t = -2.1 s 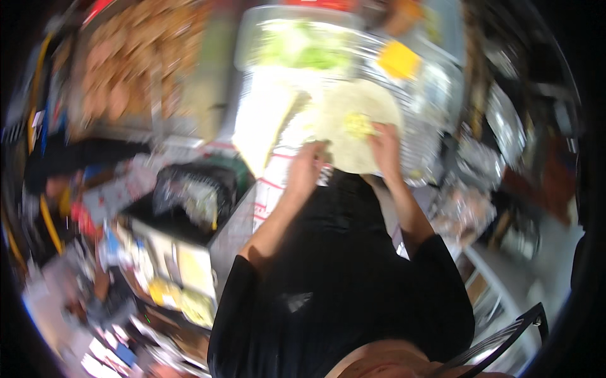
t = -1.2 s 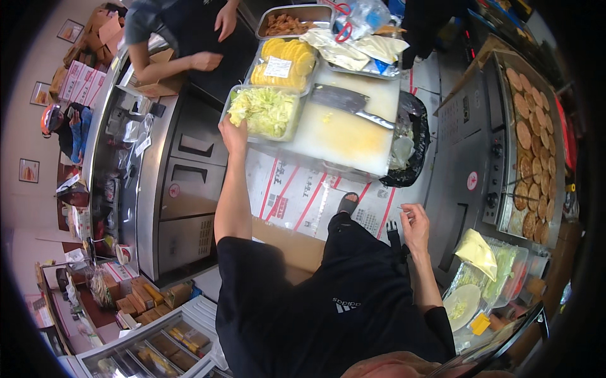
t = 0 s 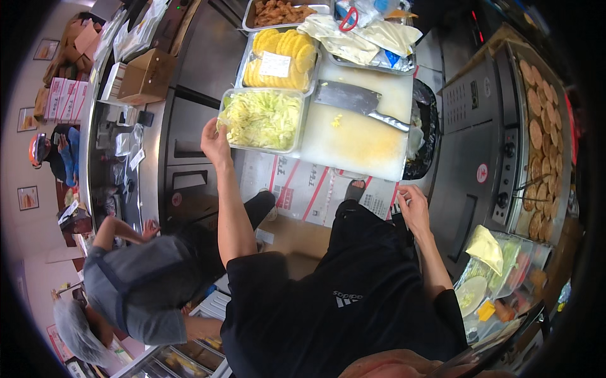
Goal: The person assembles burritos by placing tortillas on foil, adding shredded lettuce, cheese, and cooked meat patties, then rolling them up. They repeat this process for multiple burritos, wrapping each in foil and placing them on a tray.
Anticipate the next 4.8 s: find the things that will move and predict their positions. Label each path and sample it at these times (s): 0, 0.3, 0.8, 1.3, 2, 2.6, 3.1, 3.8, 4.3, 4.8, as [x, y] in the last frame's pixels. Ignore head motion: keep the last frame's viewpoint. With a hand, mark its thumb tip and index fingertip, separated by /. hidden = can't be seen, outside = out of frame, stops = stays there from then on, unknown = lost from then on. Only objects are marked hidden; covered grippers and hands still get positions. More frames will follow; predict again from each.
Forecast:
handful of shredded lettuce: hidden [232, 115] [243, 111] [399, 164] [460, 293] [458, 293] [459, 296] [467, 298] stops
left hand: [224, 126]/[216, 118] [233, 119]/[226, 111] [247, 116]/[242, 107] [397, 171]/[401, 160] [464, 293]/[467, 291] [464, 287]/[467, 284] [461, 292]/[466, 292] [483, 267]/[483, 263] [495, 268]/[494, 265] [439, 207]/[436, 203]
right hand: [401, 196]/[401, 189] [398, 199]/[399, 190] [352, 166]/[349, 156] [400, 172]/[401, 165] [458, 295]/[456, 296] [455, 300]/[454, 301] [455, 305]/[456, 305] [488, 288]/[488, 288] [496, 291]/[496, 290] [499, 264]/[499, 260]

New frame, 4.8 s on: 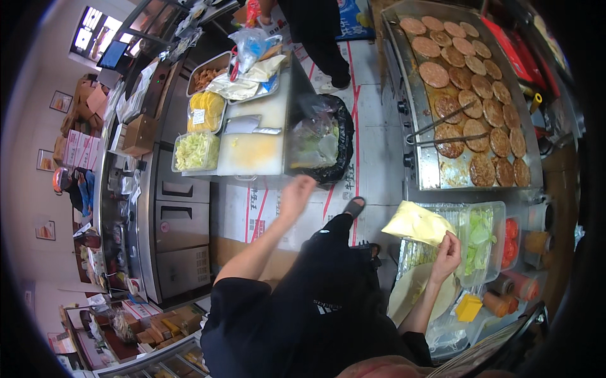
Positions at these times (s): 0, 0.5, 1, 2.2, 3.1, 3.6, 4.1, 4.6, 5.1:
blue and white sauce pouch: [266, 86] [266, 86] [267, 87] [272, 70] [257, 118] [324, 174] [377, 190] [390, 226] [429, 259]
left hand: [313, 183]/[312, 180] [265, 95]/[265, 92] [273, 90]/[268, 86] [262, 71]/[262, 69] [259, 114]/[264, 110] [337, 181]/[326, 159] [379, 166]/[381, 167] [395, 194]/[403, 207] [411, 272]/[423, 256]
right hand: [447, 239]/[446, 234] [402, 212]/[402, 210] [305, 116]/[307, 113] [274, 87]/[274, 89] [288, 136]/[284, 136] [352, 196]/[359, 182] [410, 226]/[410, 218] [401, 239]/[402, 224] [430, 256]/[436, 253]

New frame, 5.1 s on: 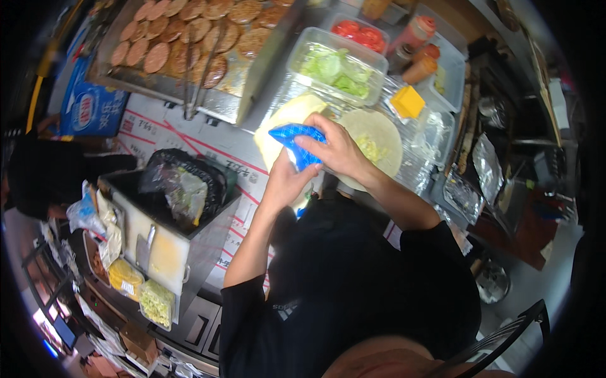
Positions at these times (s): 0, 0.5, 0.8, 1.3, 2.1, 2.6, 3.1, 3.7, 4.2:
blue and white sauce pouch: [301, 146] [392, 163] [387, 156] [387, 162] [387, 148] [385, 156] [365, 148] [119, 231] [110, 225]
left hand: [317, 166]/[307, 146] [401, 187]/[401, 185] [395, 183]/[401, 181] [400, 181]/[404, 179] [397, 174]/[402, 172] [396, 180]/[403, 178] [364, 172]/[360, 156] [131, 239]/[119, 235] [235, 196]/[231, 186]
right hand: [299, 144]/[303, 134] [384, 166]/[392, 160] [380, 158]/[388, 153] [381, 162]/[390, 157] [382, 150]/[389, 148] [382, 157]/[386, 153] [362, 141]/[362, 130] [321, 173]/[320, 173] [302, 178]/[295, 173]

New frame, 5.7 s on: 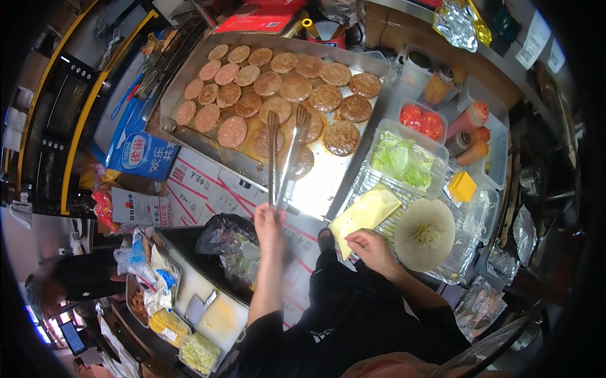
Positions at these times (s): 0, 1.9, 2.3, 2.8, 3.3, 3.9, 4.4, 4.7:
metal tongs: [284, 159] [296, 101] [298, 86] [372, 115] [353, 106] [380, 92] [367, 84] [376, 71]
left hand: [272, 206]/[270, 205] [280, 220]/[280, 214] [274, 219]/[275, 214] [284, 218]/[286, 214] stops
right hand: [351, 244]/[350, 236] [308, 107]/[310, 107] [310, 99]/[323, 89] [402, 123]/[400, 104] [398, 120]/[394, 104] [405, 101]/[411, 99] [393, 94]/[390, 79] [397, 88]/[401, 93]

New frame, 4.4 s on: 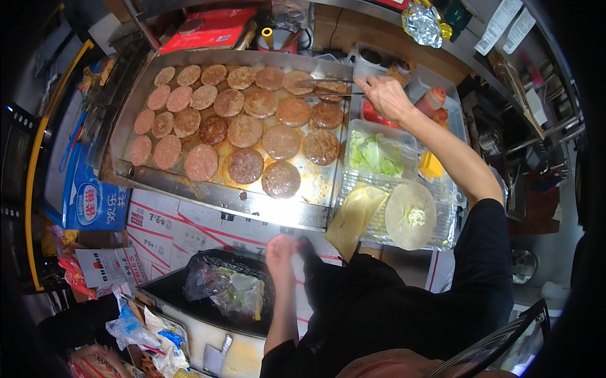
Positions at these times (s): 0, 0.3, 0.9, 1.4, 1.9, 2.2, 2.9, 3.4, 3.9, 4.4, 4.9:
metal tongs: [336, 88] [340, 74] [344, 81] [307, 79] [309, 76] [318, 79] [298, 109] [305, 101] [324, 144] [321, 141] [342, 136]
round meat patty: [298, 83] [299, 70] [298, 86] stops
right hand: [368, 95]/[362, 81] [367, 89]/[370, 93] [372, 96]/[372, 81] [344, 81]/[333, 69] [334, 81]/[338, 88] [338, 85]/[341, 93] [338, 108]/[326, 94] [331, 106]/[338, 115] [375, 141]/[365, 121] [373, 141]/[355, 127] [380, 145]/[381, 137]

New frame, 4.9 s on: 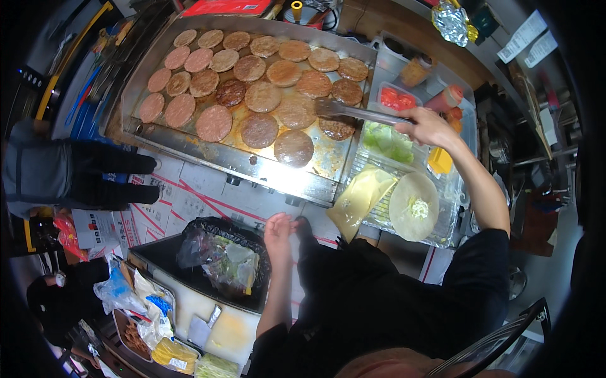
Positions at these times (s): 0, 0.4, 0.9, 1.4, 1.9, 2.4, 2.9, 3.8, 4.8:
metal tongs: [362, 113] [308, 103] [309, 104] [303, 96] [305, 72] [330, 79] [322, 66] [302, 44] [289, 54]
round meat patty: [262, 96] [262, 96] [262, 96] [263, 95] [257, 74] [264, 96] stops
right hand: [398, 128]/[400, 122] [356, 106]/[343, 88] [359, 114]/[350, 97] [352, 90]/[334, 76] [343, 86]/[343, 84] [361, 91]/[367, 82] [354, 81]/[358, 70] [320, 52]/[322, 48] [316, 67]/[322, 57]

